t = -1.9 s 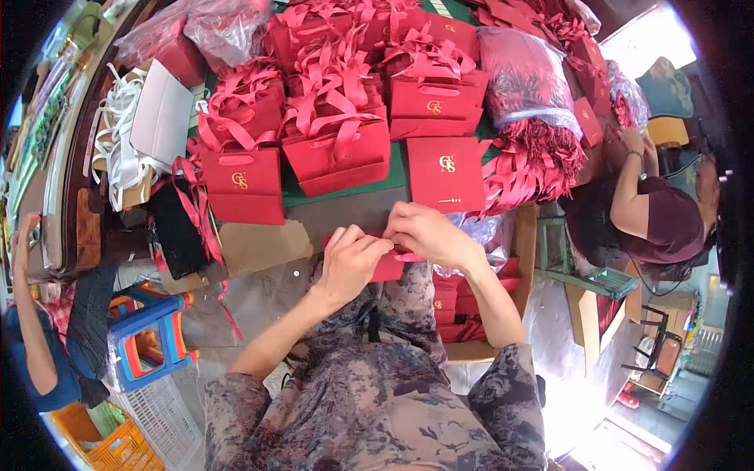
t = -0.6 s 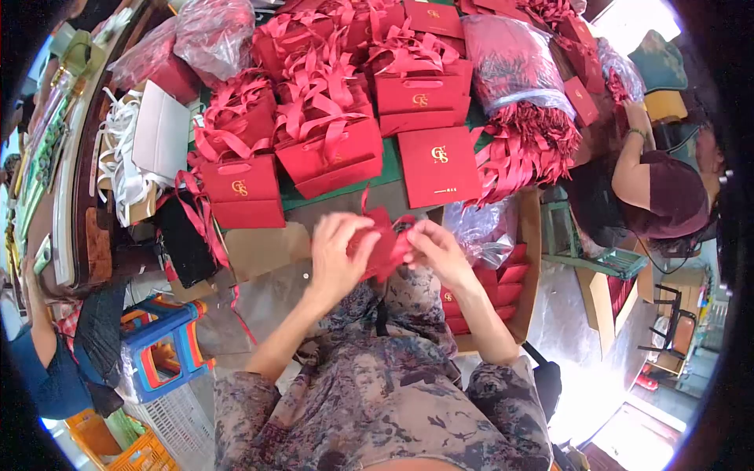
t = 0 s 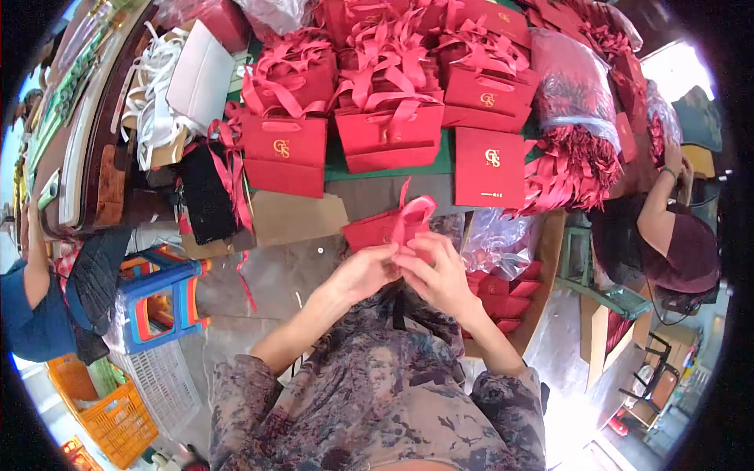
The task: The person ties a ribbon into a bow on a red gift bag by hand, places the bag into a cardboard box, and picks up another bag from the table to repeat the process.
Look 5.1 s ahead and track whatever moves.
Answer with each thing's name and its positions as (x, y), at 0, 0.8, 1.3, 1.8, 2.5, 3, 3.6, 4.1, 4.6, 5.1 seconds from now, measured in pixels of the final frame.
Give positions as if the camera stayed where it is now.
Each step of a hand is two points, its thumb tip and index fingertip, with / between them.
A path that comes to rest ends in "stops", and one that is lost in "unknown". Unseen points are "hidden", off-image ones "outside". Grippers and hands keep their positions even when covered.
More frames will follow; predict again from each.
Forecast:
red paper gift bag with gold logo: (382, 233) (393, 243) (400, 235) (396, 242) (401, 236) (405, 235) (398, 238) (415, 246) (416, 240) (420, 234)
red satin ribbon: (409, 215) (414, 226) (421, 218) (423, 222) (423, 221) (423, 221) (427, 205) (423, 249) (424, 235) (432, 228)
left hand: (390, 242)/(406, 249) (365, 242)/(367, 232) (366, 225)/(364, 220) (370, 227)/(371, 223) (373, 229)/(374, 224) (370, 228)/(371, 223) (382, 236)/(383, 226) (388, 241)/(393, 236) (406, 216)/(399, 206) (402, 202)/(400, 199)
right hand: (408, 266)/(401, 255) (385, 239)/(389, 236) (390, 249)/(390, 242) (392, 245)/(393, 238) (385, 242)/(391, 238) (377, 238)/(384, 233) (410, 218)/(413, 213) (405, 221)/(409, 219) (411, 190)/(409, 189) (430, 178)/(439, 177)

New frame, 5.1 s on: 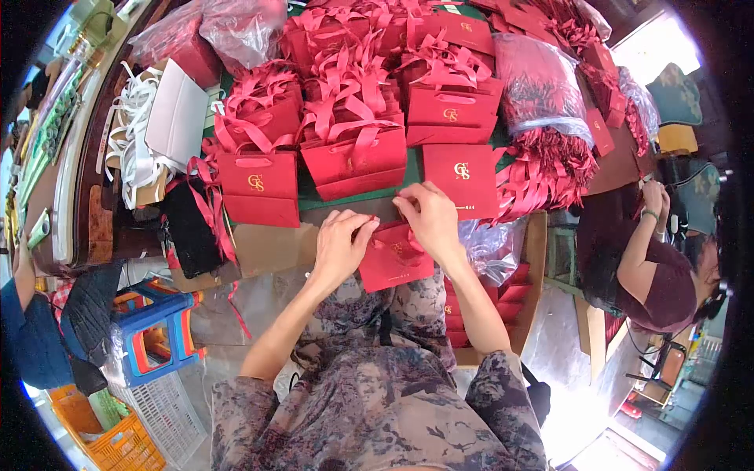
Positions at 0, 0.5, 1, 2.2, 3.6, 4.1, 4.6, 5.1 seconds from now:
red paper gift bag with gold logo: (395, 254) (395, 252) (386, 249) (364, 249) (395, 267) (395, 259) (387, 257) (389, 263)
red satin ribbon: (406, 247) (404, 245) (403, 236) (400, 207) (417, 223) (406, 215) (399, 207) (397, 208)
red satin ribbon: hidden hidden hidden hidden (445, 269) (417, 260) (409, 248) (411, 247)
left hand: (374, 225)/(372, 222) (387, 220)/(386, 216) (396, 231)/(384, 197) (392, 277)/(393, 246) (417, 257)/(409, 243) (390, 248)/(396, 238) (380, 241)/(388, 230) (383, 241)/(393, 231)
right hand: (400, 198)/(408, 196) (400, 215)/(393, 207) (408, 203)/(406, 203) (518, 192)/(522, 187) (446, 274)/(452, 271) (416, 263)/(418, 259) (406, 251)/(410, 250) (410, 248)/(413, 248)

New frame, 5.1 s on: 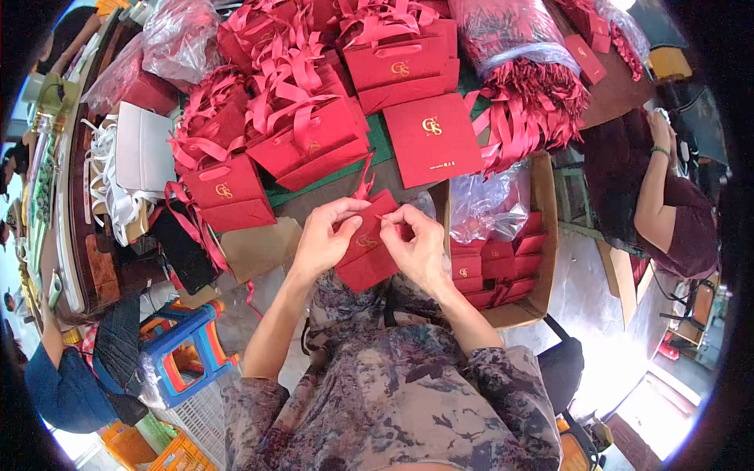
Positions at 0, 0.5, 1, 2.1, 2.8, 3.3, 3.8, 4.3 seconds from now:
red paper gift bag with gold logo: (368, 241) (368, 237) (386, 237) (365, 227) (348, 239) (346, 240) (344, 242) (345, 246)
red satin ribbon: (364, 183) (360, 184) (369, 182) (363, 174) (349, 194) (345, 197) stops
red satin ribbon: (386, 220) (382, 217) (396, 228) (386, 223) (384, 222) (392, 254) (369, 222) (369, 224)
left hand: (358, 220)/(367, 207) (361, 223)/(368, 208) (383, 228)/(376, 219) (361, 210)/(356, 203) (358, 259)/(359, 246) (348, 286)/(338, 269) (319, 244)/(315, 229) (317, 237)/(316, 233)
right hand: (385, 222)/(389, 221) (375, 222)/(383, 218) (397, 204)/(392, 197) (419, 197)/(420, 190) (385, 222)/(376, 226) (346, 295)/(343, 273) (346, 237)/(348, 229) (345, 243)/(349, 238)

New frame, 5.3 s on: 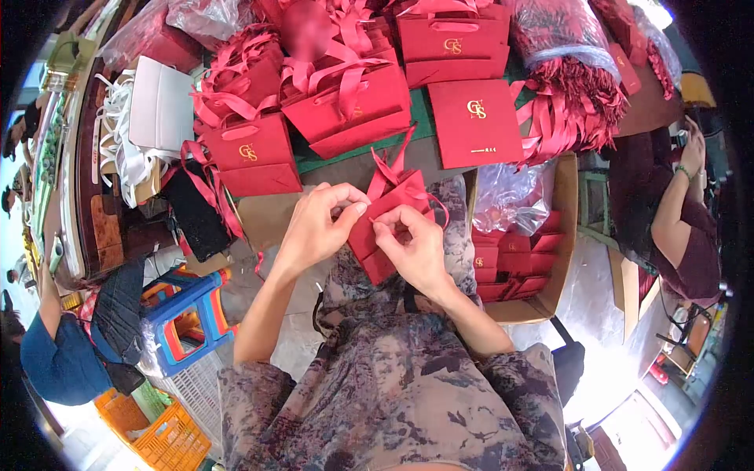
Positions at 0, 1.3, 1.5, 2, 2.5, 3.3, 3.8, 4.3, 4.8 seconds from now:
red paper gift bag with gold logo: (386, 226) (377, 224) (380, 215) (388, 218) (389, 214) (408, 226) (432, 195) (457, 67) (452, 43)
red paper gift bag with gold logo: (476, 122) (476, 122) (476, 122) (476, 122) (476, 122) (476, 122) (476, 122) (476, 122) (478, 147)
red satin ribbon: (388, 170) (388, 169) (416, 159) (414, 143) (416, 140) (440, 157) (439, 135) (495, 31) (483, 21)
red satin ribbon: (426, 200) (384, 212) (397, 229) (381, 214) (381, 208) (424, 158) (451, 151) (503, 40) (480, 34)
left hand: (362, 206)/(363, 201) (359, 223)/(356, 209) (369, 231)/(371, 224) (374, 200)/(365, 193) (371, 186)/(366, 181) (394, 241)/(373, 194) (428, 214)/(412, 153) (464, 104)/(409, 44) (456, 191)/(476, 164)
right hand: (379, 225)/(382, 223) (387, 209)/(390, 199) (380, 211)/(381, 206) (381, 169)/(380, 168) (388, 169)/(390, 162) (444, 114)/(435, 113) (490, 147)/(488, 159) (493, 58)/(486, 45) (470, 46)/(472, 27)

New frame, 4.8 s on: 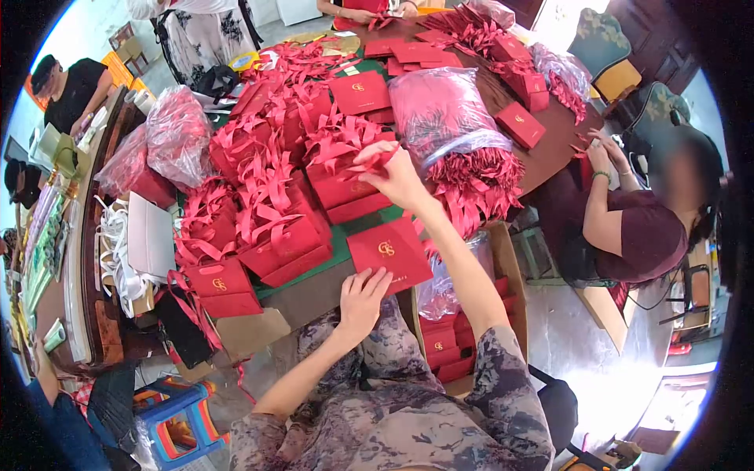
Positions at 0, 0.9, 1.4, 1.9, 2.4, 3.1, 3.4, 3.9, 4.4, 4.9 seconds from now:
red paper gift bag with gold logo: (390, 256) (339, 282) (332, 308) (328, 315) (331, 316) (329, 320) (332, 316) (343, 319) (354, 325) (354, 325)
red satin ribbon: hidden (423, 246) (395, 283) (378, 310) (357, 307) (377, 318) (376, 316) (351, 309) (365, 321) (368, 325)
left hand: (378, 295)/(386, 271) (315, 297)/(305, 279) (301, 313)/(293, 297) (324, 356)/(331, 349) (324, 311)/(319, 288) (320, 307)/(315, 298) (322, 307)/(324, 298) (339, 309)/(336, 298) (351, 321)/(349, 317) (353, 325)/(356, 323)
right hand: (359, 183)/(358, 168) (418, 257)/(417, 251) (364, 318)/(360, 312) (377, 299)/(373, 298) (346, 307)/(346, 302) (333, 308)/(336, 304) (331, 307)/(337, 303) (348, 309)/(348, 299) (353, 311)/(346, 306) (363, 314)/(357, 311)

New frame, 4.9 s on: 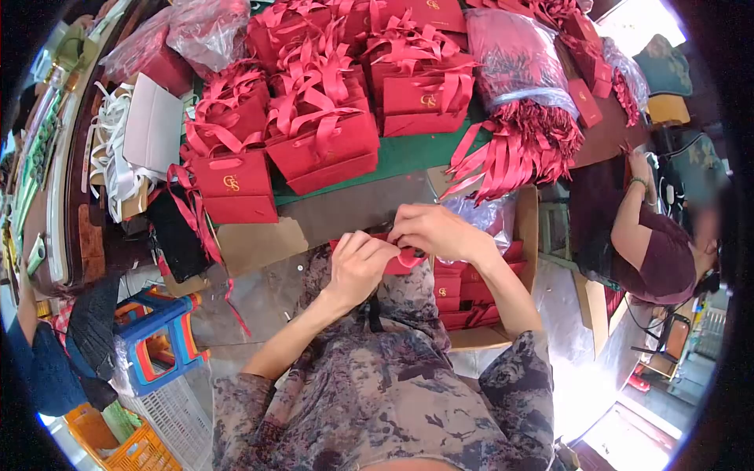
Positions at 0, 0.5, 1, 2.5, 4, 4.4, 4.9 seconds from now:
red paper gift bag with gold logo: (386, 254) (389, 243) (376, 240) (362, 256) (367, 250) (370, 242) (361, 246)
red satin ribbon: (408, 258) (396, 227) (392, 226) (373, 217) (372, 220) (382, 220) (387, 205)
left hand: (389, 255)/(395, 253) (381, 232)/(380, 225) (366, 227)/(364, 207) (343, 253)/(340, 240) (334, 243)/(335, 239) (341, 243)/(341, 238) (357, 254)/(357, 247)
right hand: (404, 244)/(397, 239) (415, 172)/(418, 170) (429, 255)/(433, 250) (373, 239)/(375, 233) (354, 255)/(362, 262) (344, 255)/(358, 255) (371, 234)/(371, 230)

